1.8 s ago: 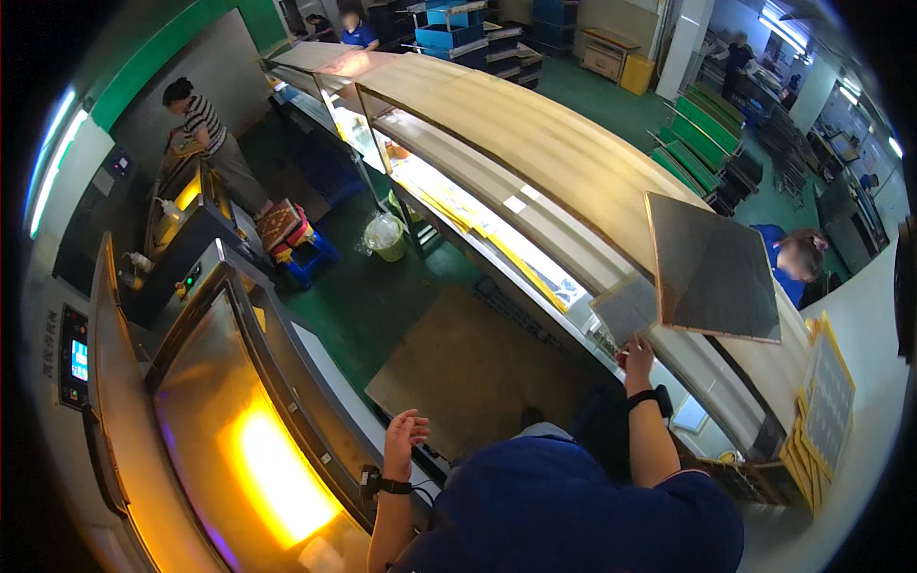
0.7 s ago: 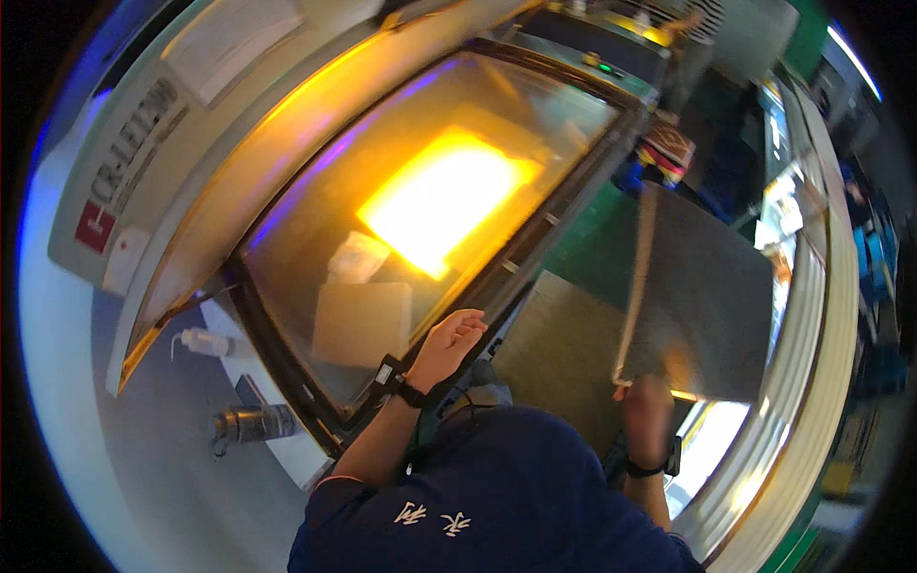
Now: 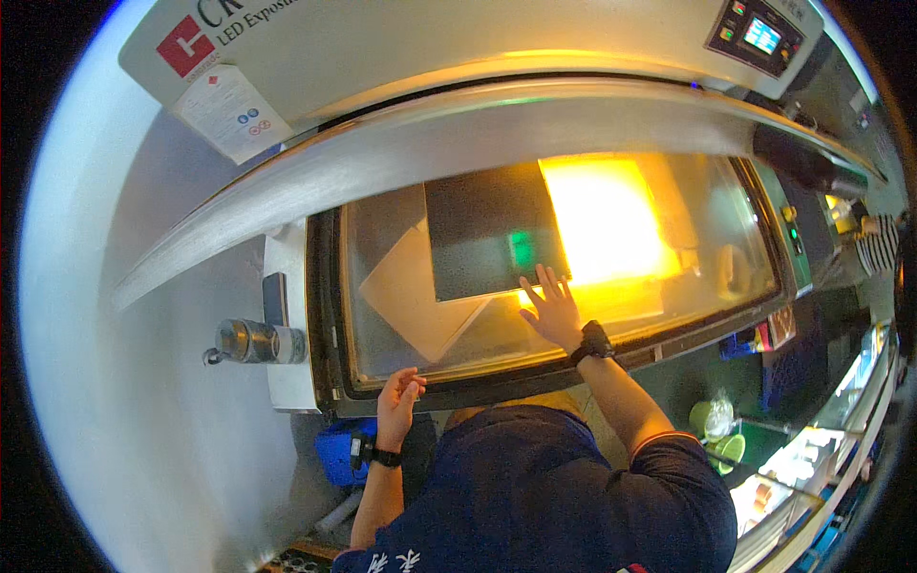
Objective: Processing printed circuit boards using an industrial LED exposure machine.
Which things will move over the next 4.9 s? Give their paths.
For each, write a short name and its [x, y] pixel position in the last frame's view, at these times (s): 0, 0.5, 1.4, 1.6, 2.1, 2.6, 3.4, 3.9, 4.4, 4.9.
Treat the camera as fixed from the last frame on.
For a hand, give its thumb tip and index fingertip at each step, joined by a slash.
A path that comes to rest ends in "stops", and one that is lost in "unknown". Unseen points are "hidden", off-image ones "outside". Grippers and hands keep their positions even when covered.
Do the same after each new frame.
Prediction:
dark circuit board panel: [494, 229] [476, 212] stops
yellow squeegee with blue edge: [619, 305] [619, 305] [619, 305] [619, 305] [619, 305] [619, 305] [601, 310] [609, 381] [688, 497] [674, 392]
metal-framed clear exposure lid with handle: [516, 115] [516, 115] [512, 193] [524, 239] [553, 219] [556, 241] stops
left hand: [416, 385]/[417, 371] [441, 446]/[439, 435] [321, 430]/[315, 415] [340, 446]/[327, 431] [486, 316]/[476, 284] [493, 325]/[475, 288] [477, 333]/[458, 295] [478, 322]/[469, 288] [479, 326]/[476, 294] [525, 383]/[529, 334]
right hand: [524, 313]/[526, 280] [497, 296]/[501, 264] [749, 288]/[764, 277] [673, 373]/[687, 362] [607, 411]/[621, 397] [676, 398]/[672, 404] [634, 342]/[641, 335] [609, 400]/[619, 393] [664, 530]/[670, 524] [718, 402]/[714, 381]

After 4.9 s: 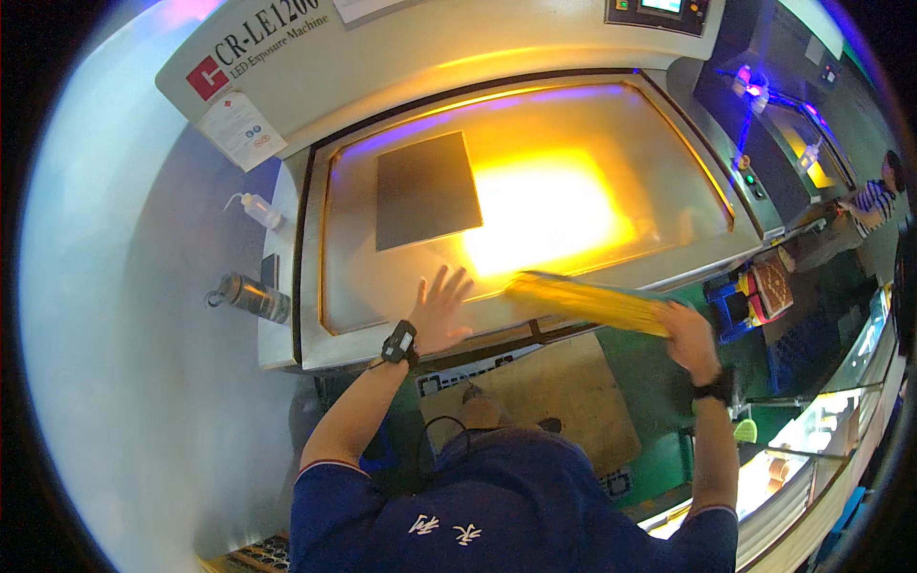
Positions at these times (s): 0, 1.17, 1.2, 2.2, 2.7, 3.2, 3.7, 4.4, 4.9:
yellow squeegee with blue edge: [590, 304] [415, 142] [413, 144] [444, 128] [448, 231] [585, 338] [538, 338] hidden hidden
left hand: [465, 328]/[462, 280] [371, 175]/[385, 152] [370, 176]/[383, 152] [399, 156]/[411, 135] [392, 314]/[415, 282] [478, 406]/[504, 382] [510, 362]/[517, 344] [463, 410]/[457, 400] [516, 419]/[521, 422]
right hand: [672, 335]/[660, 311] [468, 143]/[448, 130] [466, 146]/[446, 133] [494, 129]/[474, 119] [531, 282]/[503, 266] [628, 359]/[603, 349] [708, 318]/[705, 303] [743, 219]/[761, 200] [727, 248]/[734, 232]

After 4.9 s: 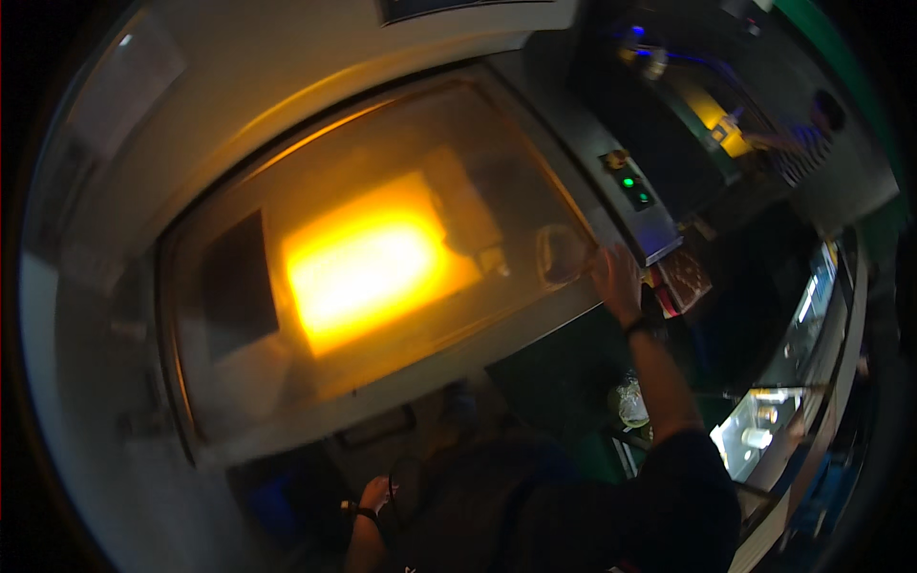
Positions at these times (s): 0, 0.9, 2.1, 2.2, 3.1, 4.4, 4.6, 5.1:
green circuit board panel: hidden hidden hidden hidden [204, 277] [204, 277] [204, 277] [274, 332]
metal-framed clear exposure lid with handle: hidden hidden hidden hidden [289, 261] [187, 363] [121, 389] [84, 379]
left hand: [386, 480]/[394, 481] [411, 571]/[412, 566] outside outside/[160, 569] [279, 446]/[278, 435] [138, 484]/[139, 424] [110, 471]/[115, 412] [91, 451]/[95, 387]
right hand: [600, 274]/[611, 252] [582, 482]/[581, 481] [746, 341]/[744, 331] [692, 288]/[685, 274] [360, 377]/[350, 372] [316, 482]/[297, 471] [310, 411]/[293, 382] [339, 347]/[360, 324]

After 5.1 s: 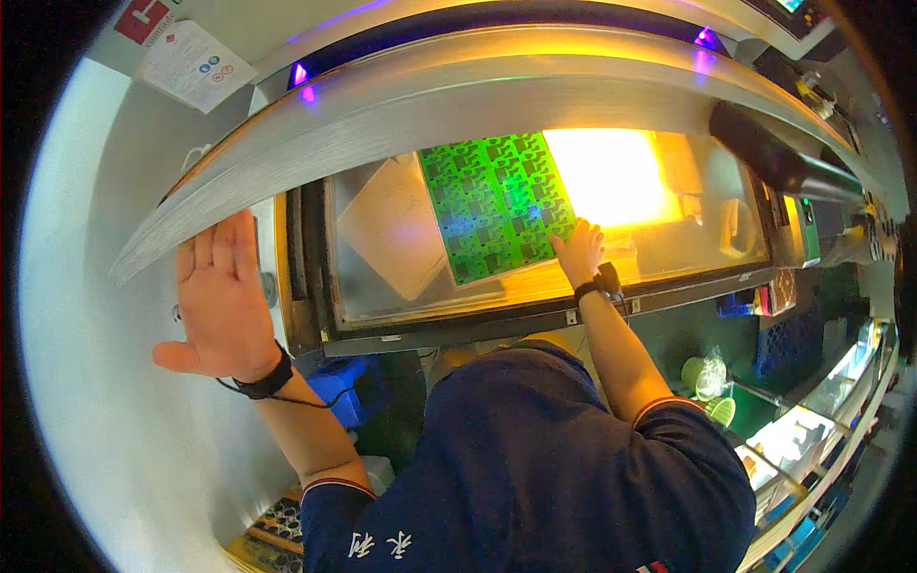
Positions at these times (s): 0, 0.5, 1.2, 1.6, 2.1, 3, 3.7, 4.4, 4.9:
green circuit board panel: [499, 201] [484, 203] [586, 503] [511, 560] outside stops
green circuit board panel: hidden hidden outside outside outside [621, 275] [464, 198] [465, 153] [464, 155]
metal-framed clear exposure lid with handle: [487, 74] [770, 322] [770, 322] [770, 322] [770, 322] [770, 322] [770, 322] [770, 322] [421, 85]
left hand: [158, 353]/[192, 210] [359, 323]/[370, 295] [395, 330]/[411, 336] [500, 400]/[505, 399] [498, 406]/[506, 402] [394, 325]/[401, 312] [414, 436]/[410, 426] [401, 434]/[397, 423] [352, 423]/[346, 413]
right hand: [556, 240]/[586, 224] [555, 262]/[566, 267] [516, 529]/[517, 517] [462, 551]/[462, 540] outside [573, 372]/[577, 356] [507, 278]/[504, 242] [512, 258]/[513, 228] [814, 187]/[849, 168]

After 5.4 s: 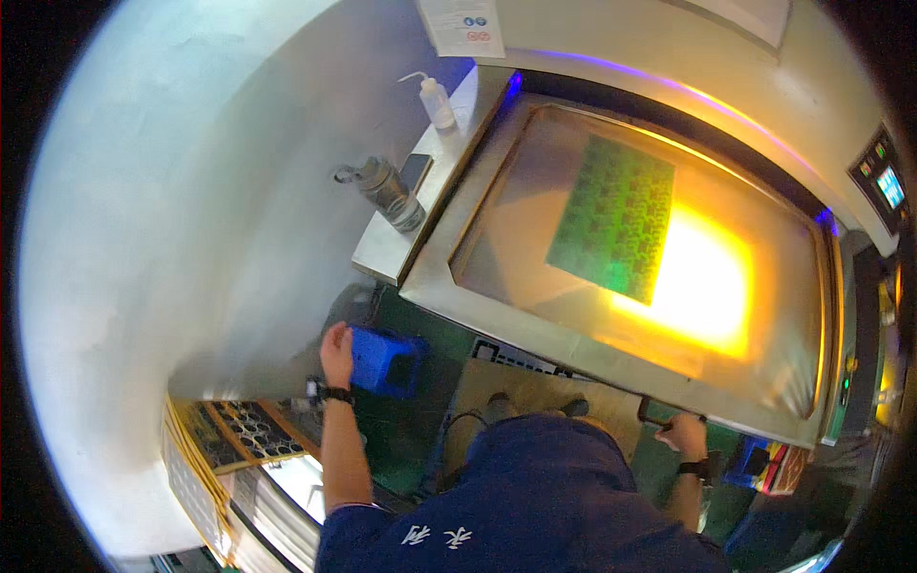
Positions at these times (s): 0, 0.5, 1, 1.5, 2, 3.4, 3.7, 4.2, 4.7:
yellow squeegee with blue edge: hidden hidden hidden hidden hidden hidden hidden [654, 473] [725, 429]
metal-framed clear exposure lid with handle: [652, 251] [640, 248] [664, 276] stops
left hand: [347, 331]/[344, 323] [341, 224]/[339, 211] [433, 174]/[428, 159] [434, 170]/[425, 154] [439, 170]/[428, 153] [379, 412]/[376, 406] [442, 465]/[447, 459] [489, 468]/[500, 459] [489, 378]/[481, 360]
right hand: [663, 435]/[676, 428] [645, 443]/[659, 435] [587, 483]/[608, 469] [545, 462]/[557, 463] [530, 485]/[536, 483] [657, 421]/[672, 408] [646, 424]/[656, 412] [637, 514]/[639, 507] [717, 495]/[725, 481]

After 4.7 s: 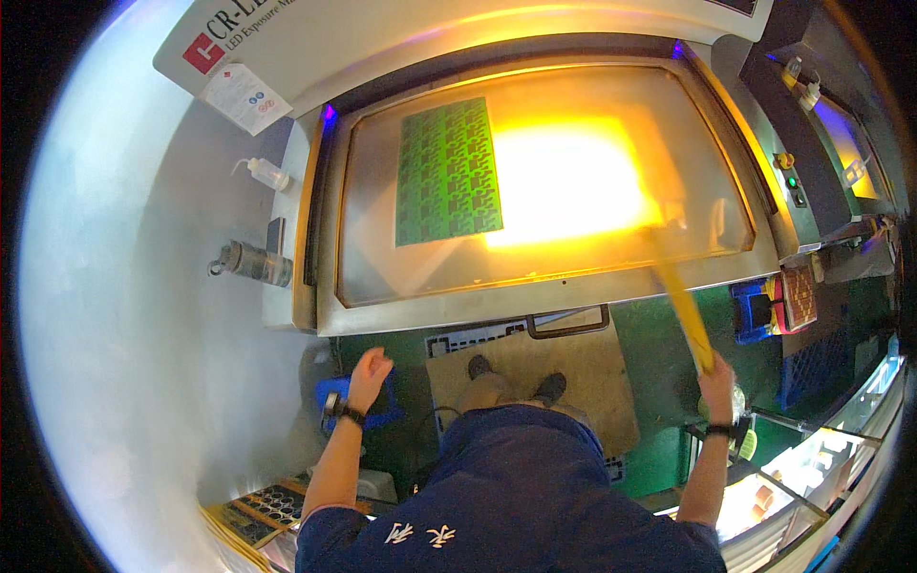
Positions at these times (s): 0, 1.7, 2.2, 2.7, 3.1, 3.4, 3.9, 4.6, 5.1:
yellow squeegee with blue edge: [683, 304] [457, 279] [466, 231] [478, 98] [474, 149] [472, 274] [534, 255] [546, 263] [456, 214]
left hand: [393, 365]/[385, 354] [386, 294]/[412, 268] [404, 252]/[422, 223] [432, 115]/[445, 96] [426, 167]/[436, 150] [409, 298]/[428, 272] [479, 288]/[488, 262] [481, 289]/[494, 261] [398, 235]/[418, 213]
right hand: [703, 373]/[704, 354] [506, 278]/[492, 256] [502, 232]/[493, 216] [519, 95]/[500, 83] [525, 155]/[508, 139] [531, 272]/[519, 255] [772, 178]/[796, 162] [721, 175]/[737, 164] [490, 199]/[488, 181]

